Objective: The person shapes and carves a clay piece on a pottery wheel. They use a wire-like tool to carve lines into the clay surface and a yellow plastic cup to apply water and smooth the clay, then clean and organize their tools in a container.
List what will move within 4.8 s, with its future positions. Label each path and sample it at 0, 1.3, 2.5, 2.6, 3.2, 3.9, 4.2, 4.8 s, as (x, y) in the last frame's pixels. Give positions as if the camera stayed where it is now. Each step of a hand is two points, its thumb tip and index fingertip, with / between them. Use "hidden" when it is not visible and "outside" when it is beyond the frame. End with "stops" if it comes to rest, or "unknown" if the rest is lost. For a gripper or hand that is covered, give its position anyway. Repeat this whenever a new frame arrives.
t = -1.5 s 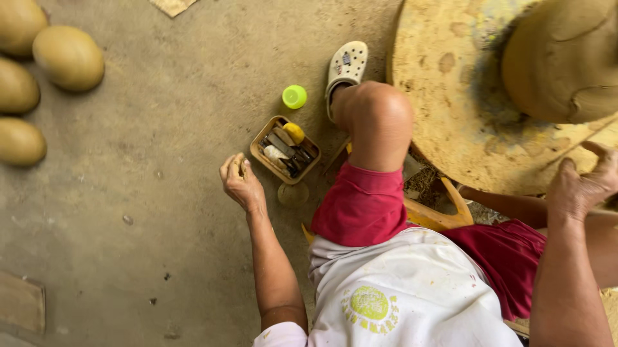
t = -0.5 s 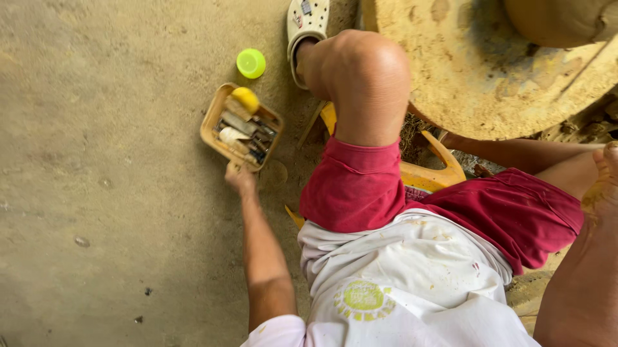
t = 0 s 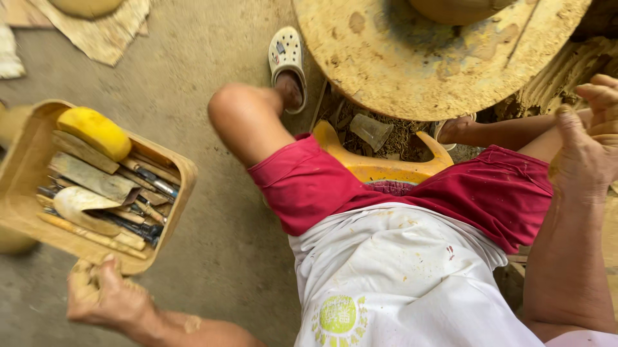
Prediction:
tan plastic tool container: (95, 188) (418, 107) (441, 102) (440, 103) (435, 97) (432, 101) stops
round yellow plastic cup: (95, 132) (481, 85) (501, 123) (503, 127) (501, 105) (508, 108) stops
white and brown flat scrapers: (85, 204) (391, 101) (412, 89) (403, 91) (483, 113) (470, 138) (471, 136) (431, 107)
gray rectangular scraper: (92, 177) (414, 92) (434, 72) (432, 69) (432, 86) (413, 90) (414, 108) (411, 58)
left hand: (106, 259)/(101, 253) (366, 146)/(353, 118) (379, 127)/(366, 80) (376, 127)/(362, 82) (379, 125)/(369, 77) (408, 121)/(416, 107) (402, 133)/(405, 112) (402, 114)/(406, 83)
right hand: (556, 111)/(580, 92) (489, 128)/(504, 103) (406, 137)/(401, 103) (399, 122)/(394, 91) (492, 106)/(497, 87) (474, 145)/(486, 124) (474, 143)/(486, 121) (432, 114)/(440, 91)

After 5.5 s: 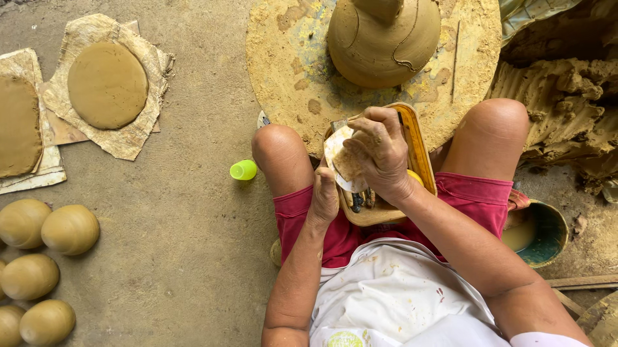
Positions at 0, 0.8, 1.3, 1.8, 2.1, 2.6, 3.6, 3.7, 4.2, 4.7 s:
round yellow plastic cup: (414, 179) (421, 184) (412, 173) (399, 156) (399, 156) (399, 156) (399, 156) (399, 156) (369, 170) (385, 164)
white and brown flat scrapers: (346, 159) (304, 137) (302, 127) (312, 126) (312, 127) (308, 125) stops
gray rectangular scraper: (340, 127) (322, 128) (314, 114) hidden hidden hidden hidden hidden (321, 107) (320, 103)
left hand: (329, 168)/(349, 149) (294, 138)/(315, 122) (291, 129)/(308, 115) (301, 128)/(318, 117) (302, 127)/(319, 116) (299, 127)/(317, 117) (299, 127)/(316, 117) (298, 126)/(316, 117) (303, 126)/(314, 113) (302, 123)/(313, 109)
right hand: (348, 140)/(354, 122) (422, 199)/(417, 173) (382, 197)/(375, 183) (366, 196)/(340, 185) (367, 198)/(349, 186) (374, 193)/(350, 176) (357, 189)/(339, 168) (345, 198)/(331, 173) (339, 222)/(339, 174) (353, 205)/(354, 166)

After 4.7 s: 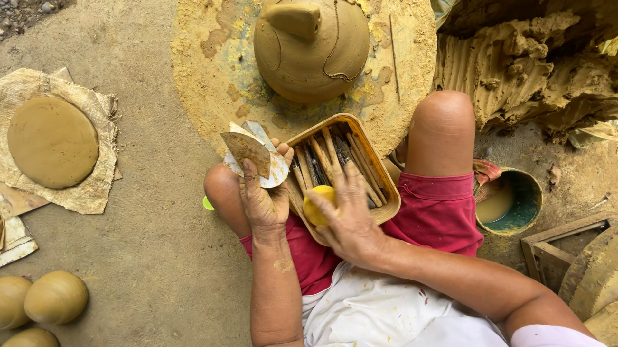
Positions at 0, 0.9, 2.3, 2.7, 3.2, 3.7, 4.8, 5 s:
white and brown flat scrapers: (253, 157) (255, 157) (258, 149) (256, 155) (255, 155) (265, 150) (328, 168) (351, 175)
gray rectangular scraper: (260, 135) (261, 136) hidden hidden hidden hidden (310, 162) (337, 160)
small metal carving knife: hidden hidden hidden hidden hidden hidden (370, 185) (367, 209)
left hand: (244, 162)/(257, 141) (245, 163)/(258, 142) (251, 162)/(256, 143) (247, 164)/(257, 145) (248, 163)/(255, 144) (259, 161)/(264, 147) (321, 180)/(316, 162) (332, 173)/(320, 170)
right hand: (320, 226)/(310, 189) (312, 220)/(315, 173) (350, 160)/(335, 144) (367, 191)/(345, 175) (352, 195)/(341, 180) (335, 158)/(328, 150) (392, 188)/(384, 180) (380, 217)/(377, 211)

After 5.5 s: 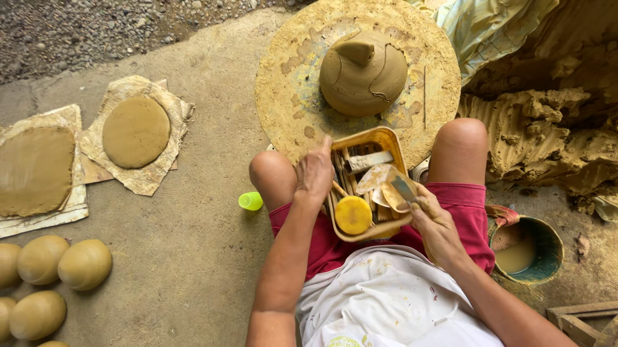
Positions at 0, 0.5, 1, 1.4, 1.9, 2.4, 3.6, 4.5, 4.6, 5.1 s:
tan plastic tool container: (367, 184) (197, 235) (249, 268) (253, 260) (253, 260) hidden hidden hidden hidden hidden
round yellow plastic cup: (352, 215) (230, 264) (266, 257) (269, 262) (269, 262) hidden hidden hidden hidden hidden
white and brown flat scrapers: (380, 184) (207, 217) (245, 253) (251, 252) (251, 252) hidden hidden hidden hidden hidden
gray rectangular scraper: (370, 160) (174, 224) (241, 276) hidden hidden hidden hidden hidden hidden hidden
small metal carving knife: (405, 191) (443, 204) (457, 202) (407, 229) (419, 200) (429, 177) (417, 157) (386, 105) (384, 106) (387, 114)
round pottery wheel: (357, 89) (357, 89) (357, 89) (357, 89) (357, 89) (355, 90) (356, 100) (350, 99) stops
clay piece with carved face: (363, 74) (363, 74) (363, 74) (363, 74) (363, 74) (356, 78) (355, 97) stops
left hand: (316, 154)/(324, 136) (137, 267)/(124, 250) (250, 298)/(243, 302) (220, 261)/(214, 261) (397, 218)/(394, 211) (359, 186)/(319, 158) (273, 144)/(263, 151) (340, 147)/(304, 122) stops
right hand: (413, 205)/(405, 189) (458, 213)/(459, 212) (476, 196)/(475, 198) (416, 221)/(416, 220) (402, 203)/(393, 198) (440, 181)/(429, 170) (422, 166)/(425, 161) (408, 115)/(399, 103) (408, 112)/(399, 100) (398, 122)/(407, 128)

